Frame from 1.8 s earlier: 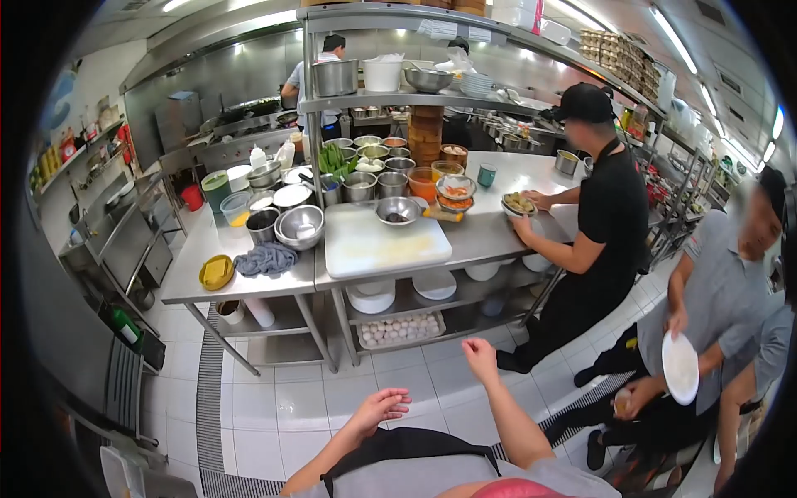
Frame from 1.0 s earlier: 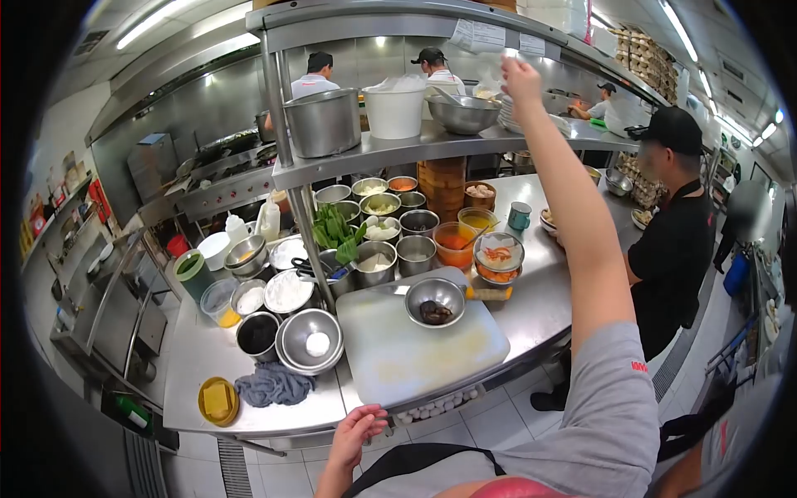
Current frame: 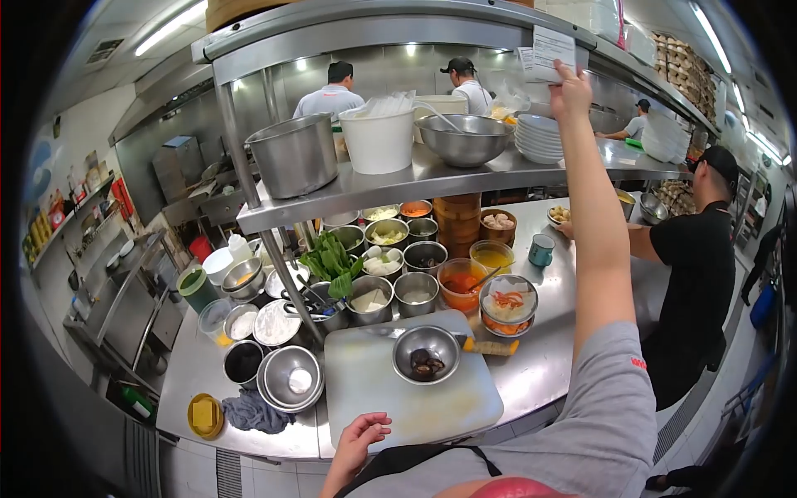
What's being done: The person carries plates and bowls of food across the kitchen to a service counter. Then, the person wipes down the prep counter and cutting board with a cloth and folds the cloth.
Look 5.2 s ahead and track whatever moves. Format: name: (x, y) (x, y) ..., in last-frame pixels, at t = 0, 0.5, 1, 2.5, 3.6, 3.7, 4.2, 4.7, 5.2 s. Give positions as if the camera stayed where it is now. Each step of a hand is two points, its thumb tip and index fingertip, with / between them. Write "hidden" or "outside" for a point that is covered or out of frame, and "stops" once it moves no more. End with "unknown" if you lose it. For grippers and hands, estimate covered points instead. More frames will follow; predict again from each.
paper order ticket: (539, 66) (496, 60) hidden hidden hidden hidden hidden hidden hidden
left hand: (379, 423)/(385, 413) (378, 419)/(382, 411) (366, 427)/(366, 418) (289, 493)/(289, 483) (160, 463)/(161, 461) (170, 481)/(172, 481) outside outside outside
right hand: (558, 55)/(562, 50) (519, 54)/(521, 43) (434, 62)/(424, 53) (227, 441)/(226, 438) (187, 285)/(188, 282) (187, 265)/(187, 263) (188, 268)/(187, 268) (190, 267)/(191, 266) (196, 268)/(198, 266)

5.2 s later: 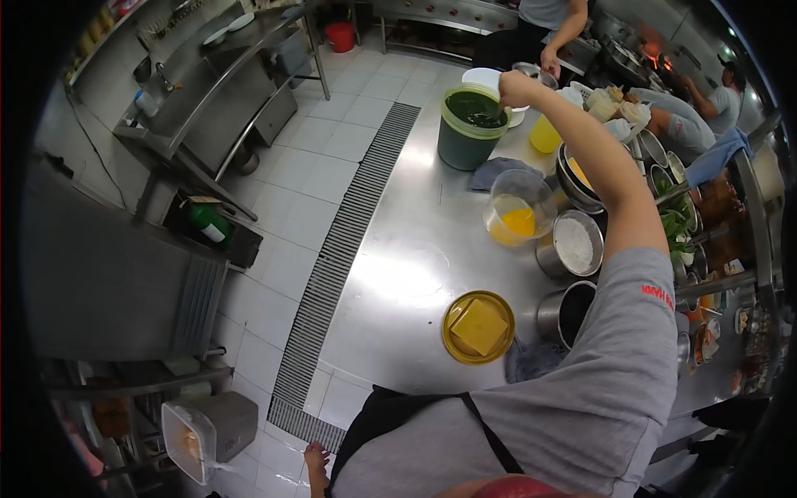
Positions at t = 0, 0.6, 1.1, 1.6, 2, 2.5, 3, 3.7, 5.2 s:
gray cloth: (533, 360) (533, 360) (533, 360) (533, 360) (533, 360) (533, 360) (533, 360) (515, 362) (417, 197)
yellow plate with wrappers: (478, 326) (478, 326) (478, 326) (478, 326) (478, 326) (478, 326) (478, 326) (438, 312) (205, 296)
metal ladle: (499, 111) (498, 102) (488, 105) (478, 108) (489, 110) (499, 108) hidden hidden hidden
left hand: (320, 439)/(321, 439) (309, 416)/(309, 415) (330, 301)/(327, 289) (342, 315)/(341, 303) (336, 326)/(336, 315) (332, 338)/(331, 328) unknown
right hand: (501, 100)/(503, 97) (499, 87)/(501, 86) (479, 87)/(483, 86) (482, 92)/(483, 93) (486, 95)/(486, 94) (495, 92)/(499, 91) unknown

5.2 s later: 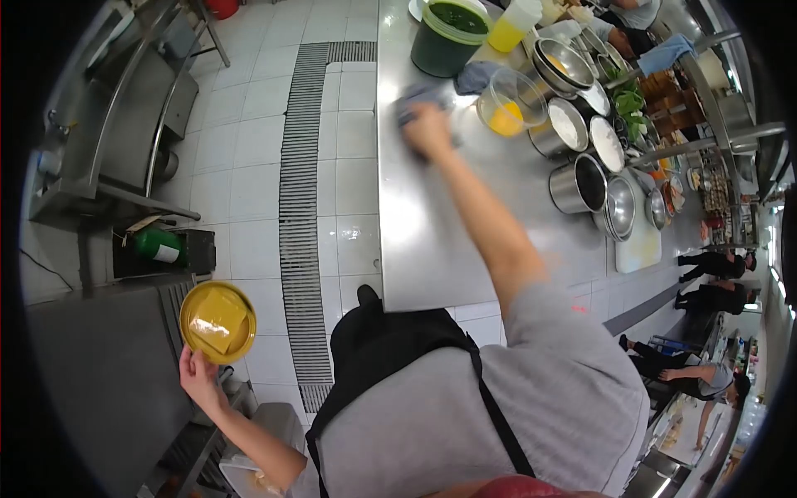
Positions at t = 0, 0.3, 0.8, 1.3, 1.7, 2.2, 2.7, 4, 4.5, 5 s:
gray cloth: (420, 110) (329, 139) (415, 225) (434, 228) (611, 255) (605, 257) (457, 216) (407, 184) (582, 271) (525, 261)
yellow plate with wrappers: (218, 321) (194, 345) (211, 317) (321, 221) (375, 231) (401, 232) (420, 217) (300, 243) (507, 188) (529, 182)
left hand: (194, 345)/(188, 337) (180, 373)/(172, 365) (188, 345)/(179, 336) (272, 236)/(266, 221) (326, 231)/(319, 213) (350, 231)/(345, 212) (367, 214)/(363, 196) (259, 266)/(255, 252) (484, 179)/(477, 173) (473, 197)/(465, 175)
right hand: (411, 129)/(406, 115) (345, 151)/(324, 132) (445, 226)/(427, 216) (457, 247)/(450, 231) (602, 266)/(607, 256) (596, 257)/(602, 248) (472, 237)/(465, 223) (402, 215)/(392, 188) (577, 285)/(588, 273) (518, 292)/(519, 268)

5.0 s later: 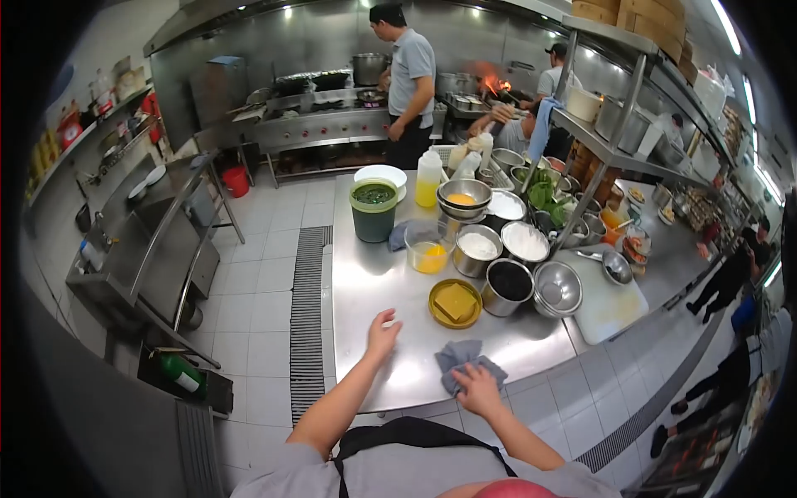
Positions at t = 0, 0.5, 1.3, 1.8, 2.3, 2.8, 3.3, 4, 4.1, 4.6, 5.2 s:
gray cloth: (467, 365) (433, 379) (376, 334) (338, 261) (342, 196) (342, 179) (334, 253) (363, 400) (394, 421) outside (618, 383)
left hand: (398, 321)/(391, 307) (288, 377)/(288, 369) (202, 347)/(208, 343) (210, 317)/(216, 316) (213, 280)/(217, 281) (217, 280)/(220, 282) (218, 288)/(223, 286) (302, 389)/(311, 387) (344, 408)/(353, 405) (583, 470)/(587, 469) (617, 355)/(619, 351)
right hand: (461, 390)/(455, 369) (435, 404)/(419, 388) (361, 351)/(367, 328) (326, 271)/(330, 253) (328, 197)/(335, 187) (334, 184)/(335, 179) (326, 253)/(329, 242) (364, 419)/(365, 402) (401, 443)/(406, 429) outside (625, 383)/(627, 375)

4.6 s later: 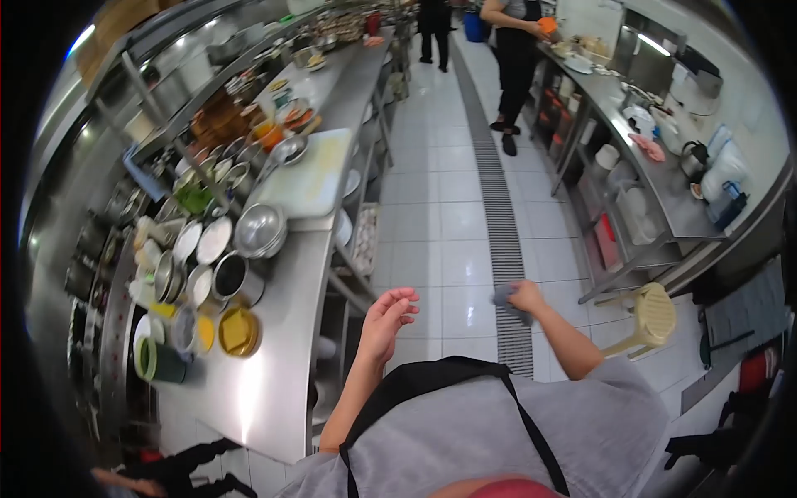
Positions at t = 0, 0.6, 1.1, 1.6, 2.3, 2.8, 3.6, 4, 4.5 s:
gray cloth: (508, 299) (383, 204) (340, 111) (354, 87) (344, 129) (384, 77) (332, 131) (292, 286) (270, 362)
left hand: (403, 298)/(409, 290) (328, 202)/(329, 197) (329, 176)/(330, 174) (349, 115)/(347, 116) (346, 99)/(344, 100) (344, 116)/(342, 119) (341, 122)/(320, 129) (295, 256)/(270, 270) (266, 332)/(246, 341)
right hand: (507, 296)/(507, 284) (382, 192)/(379, 185) (349, 114)/(342, 106) (353, 86)/(349, 84) (353, 123)/(341, 123) (376, 75)/(373, 74) (338, 117)/(325, 122) (314, 167)/(296, 170) (307, 137)/(308, 140)

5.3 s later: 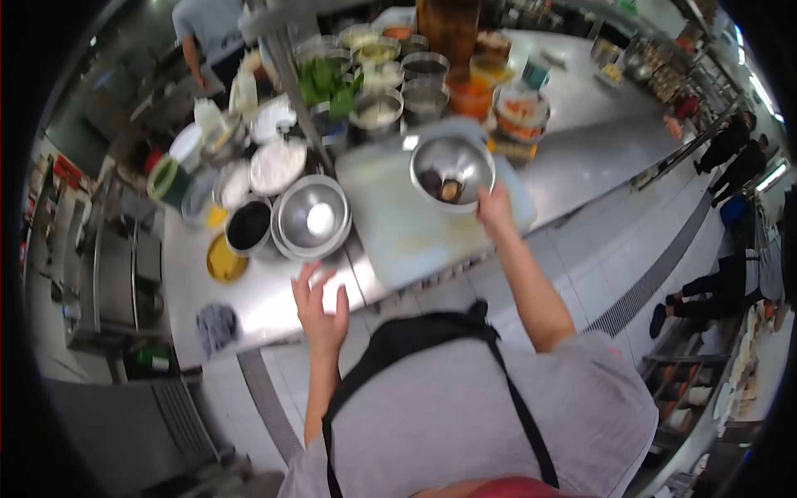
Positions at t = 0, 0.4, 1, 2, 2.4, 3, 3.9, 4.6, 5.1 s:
gray cloth: (215, 326) (215, 326) (215, 326) (215, 326) (215, 326) (215, 326) (217, 322) (394, 218) (435, 185)
steel mixing bowl: (452, 172) (429, 192) (451, 129) (386, 126) (311, 216) stops
yellow-handled knife: (493, 143) (493, 143) (493, 143) (493, 143) (493, 143) (455, 140) (450, 181) (412, 172) (482, 208)
left hand: (341, 287)/(334, 270) (337, 287)/(331, 274) (368, 259)/(363, 248) (396, 262)/(386, 253) (382, 287)/(372, 279) (424, 219)/(417, 208) (207, 306)/(188, 316) (371, 221)/(391, 205) (442, 207)/(439, 185)
right hand: (475, 188)/(473, 181) (461, 200)/(459, 187) (481, 128)/(477, 120) (409, 96)/(392, 91) (341, 176)/(340, 164) (495, 150)/(494, 137) (505, 218)/(511, 208) (454, 251)/(464, 235) (503, 258)/(517, 243)

